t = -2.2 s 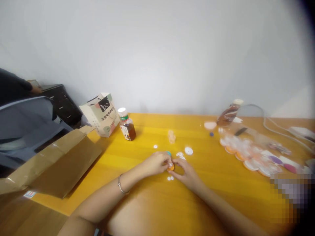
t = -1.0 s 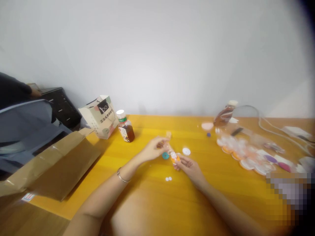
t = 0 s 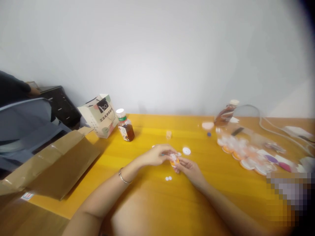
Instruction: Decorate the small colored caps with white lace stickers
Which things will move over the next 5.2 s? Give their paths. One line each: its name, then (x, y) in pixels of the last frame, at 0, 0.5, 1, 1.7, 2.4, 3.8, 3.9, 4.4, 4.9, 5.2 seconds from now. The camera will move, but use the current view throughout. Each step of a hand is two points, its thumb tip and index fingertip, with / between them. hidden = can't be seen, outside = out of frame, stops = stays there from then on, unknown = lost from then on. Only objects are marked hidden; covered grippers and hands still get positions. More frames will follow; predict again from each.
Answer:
orange cap: (175, 162) (173, 164) (174, 167) (175, 169) (176, 165) (176, 163) (176, 163) (178, 162) (180, 159) (182, 159)
left hand: (173, 158)/(178, 155) (170, 159)/(177, 157) (175, 159)/(177, 152) (173, 160)/(179, 156) (176, 161)/(175, 159) (173, 157)/(176, 151) (173, 157)/(175, 154) (175, 157)/(175, 157) (181, 161)/(180, 162) (181, 160)/(181, 160)
right hand: (175, 163)/(171, 159) (173, 166)/(171, 162) (176, 165)/(172, 165) (177, 164)/(175, 169) (172, 168)/(169, 163) (173, 165)/(172, 165) (173, 165)/(172, 166) (174, 165)/(173, 165) (180, 160)/(176, 164) (183, 158)/(178, 162)

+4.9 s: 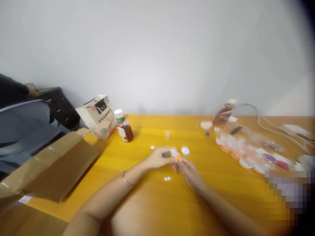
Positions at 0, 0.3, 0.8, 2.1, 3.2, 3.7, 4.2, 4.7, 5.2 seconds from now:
orange cap: (178, 159) (179, 159) (178, 157) (211, 142) stops
small clear plastic cup: (174, 153) (175, 154) (176, 152) hidden (212, 139) stops
small white disc: (153, 147) (153, 147) (153, 147) (153, 147) (153, 147) (153, 148) (157, 152) (161, 158) (166, 164)
left hand: (179, 161)/(178, 162) (179, 160)/(179, 160) (178, 159)/(177, 156) outside/(199, 221) (163, 188)/(173, 183) (154, 149)/(156, 150) (167, 165)/(169, 166) (166, 164)/(170, 165) (162, 155)/(168, 153)
right hand: (178, 160)/(175, 164) (182, 158)/(176, 162) (177, 161)/(174, 163) (208, 140)/(213, 139) (176, 173)/(176, 176) (176, 169)/(177, 174) (175, 165)/(174, 168) stops

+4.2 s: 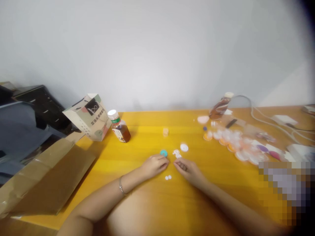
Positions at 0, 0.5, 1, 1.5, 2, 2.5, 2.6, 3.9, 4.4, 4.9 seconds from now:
teal cap: (164, 153) (164, 153) (164, 154) (161, 153) (165, 159) (166, 162) stops
small white disc: (156, 152) (161, 157) (165, 162) (165, 162) hidden hidden hidden hidden hidden hidden
left hand: (167, 164)/(169, 165) (166, 163)/(170, 164) (162, 154)/(167, 152) (161, 156)/(163, 152) (164, 163)/(168, 156) (157, 155)/(158, 152) (153, 155)/(154, 154) (166, 161)/(167, 161) (165, 164)/(167, 163) (163, 167)/(167, 163)
right hand: (175, 164)/(174, 167) (175, 165)/(175, 167) (176, 165)/(176, 168) (176, 165)/(176, 168) (176, 165)/(175, 167) (176, 165)/(176, 168) (177, 165)/(176, 168) (173, 170)/(167, 165) (172, 170)/(166, 166) (174, 168)/(165, 163)

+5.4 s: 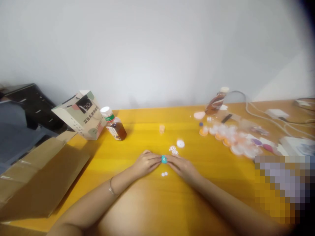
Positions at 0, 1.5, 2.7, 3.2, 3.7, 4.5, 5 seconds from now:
tiny white round piece: (163, 174) (163, 174) (163, 174) (163, 173) hidden hidden (165, 157)
left hand: (159, 163)/(163, 160) (161, 164)/(165, 160) (162, 158)/(163, 155) (165, 175)/(164, 174) (162, 169)/(163, 168) (159, 161)/(164, 159) (168, 176)/(169, 172)
right hand: (169, 163)/(163, 159) (171, 162)/(163, 160) (165, 159)/(163, 152) (166, 158)/(166, 151) (166, 159)/(165, 151) (166, 161)/(164, 153) (166, 158)/(166, 151)

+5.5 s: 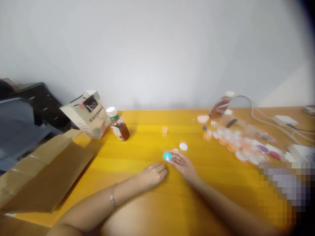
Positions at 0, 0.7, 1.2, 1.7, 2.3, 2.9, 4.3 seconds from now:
teal cap: (168, 157) (167, 160) (167, 160) (167, 161) (167, 161) (167, 161) (165, 168)
left hand: (164, 173)/(165, 175) (162, 162)/(166, 160) (162, 162)/(165, 160) (161, 164)/(166, 160) (162, 166)/(167, 158) (161, 166)/(167, 159) (166, 152)/(169, 148)
right hand: (169, 160)/(168, 153) (168, 165)/(165, 156) (168, 165)/(165, 156) (168, 165)/(166, 156) (169, 165)/(167, 160) (169, 165)/(167, 162) (167, 172)/(164, 162)

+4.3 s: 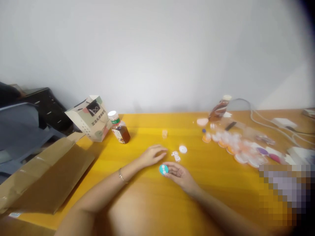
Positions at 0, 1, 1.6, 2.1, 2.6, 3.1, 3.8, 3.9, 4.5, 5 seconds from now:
teal cap: (164, 170) (168, 161) (170, 163) (168, 165) hidden hidden hidden hidden hidden hidden
white round cap: (183, 149) (160, 154) (167, 162) (167, 164) (165, 167) (165, 172) (167, 176) stops
white lace piece: (178, 159) (178, 159) (178, 159) (178, 159) (178, 159) (178, 159) (174, 159) (174, 158) (176, 156) (181, 151)
left hand: (165, 154)/(169, 150) (158, 157)/(161, 149) (166, 166)/(172, 158) (165, 167)/(170, 160) (165, 173)/(171, 165) (164, 176)/(169, 169) (169, 157)/(172, 155) (166, 156)/(169, 154) (171, 159)/(174, 157) (171, 161)/(174, 160)
right hand: (166, 174)/(164, 164) (169, 165)/(170, 157) (169, 166)/(169, 158) (169, 167)/(168, 159) (167, 170)/(167, 163) (183, 151)/(184, 153) (173, 159)/(170, 157) (173, 159)/(171, 156) (175, 156)/(173, 156) (181, 152)/(180, 147)

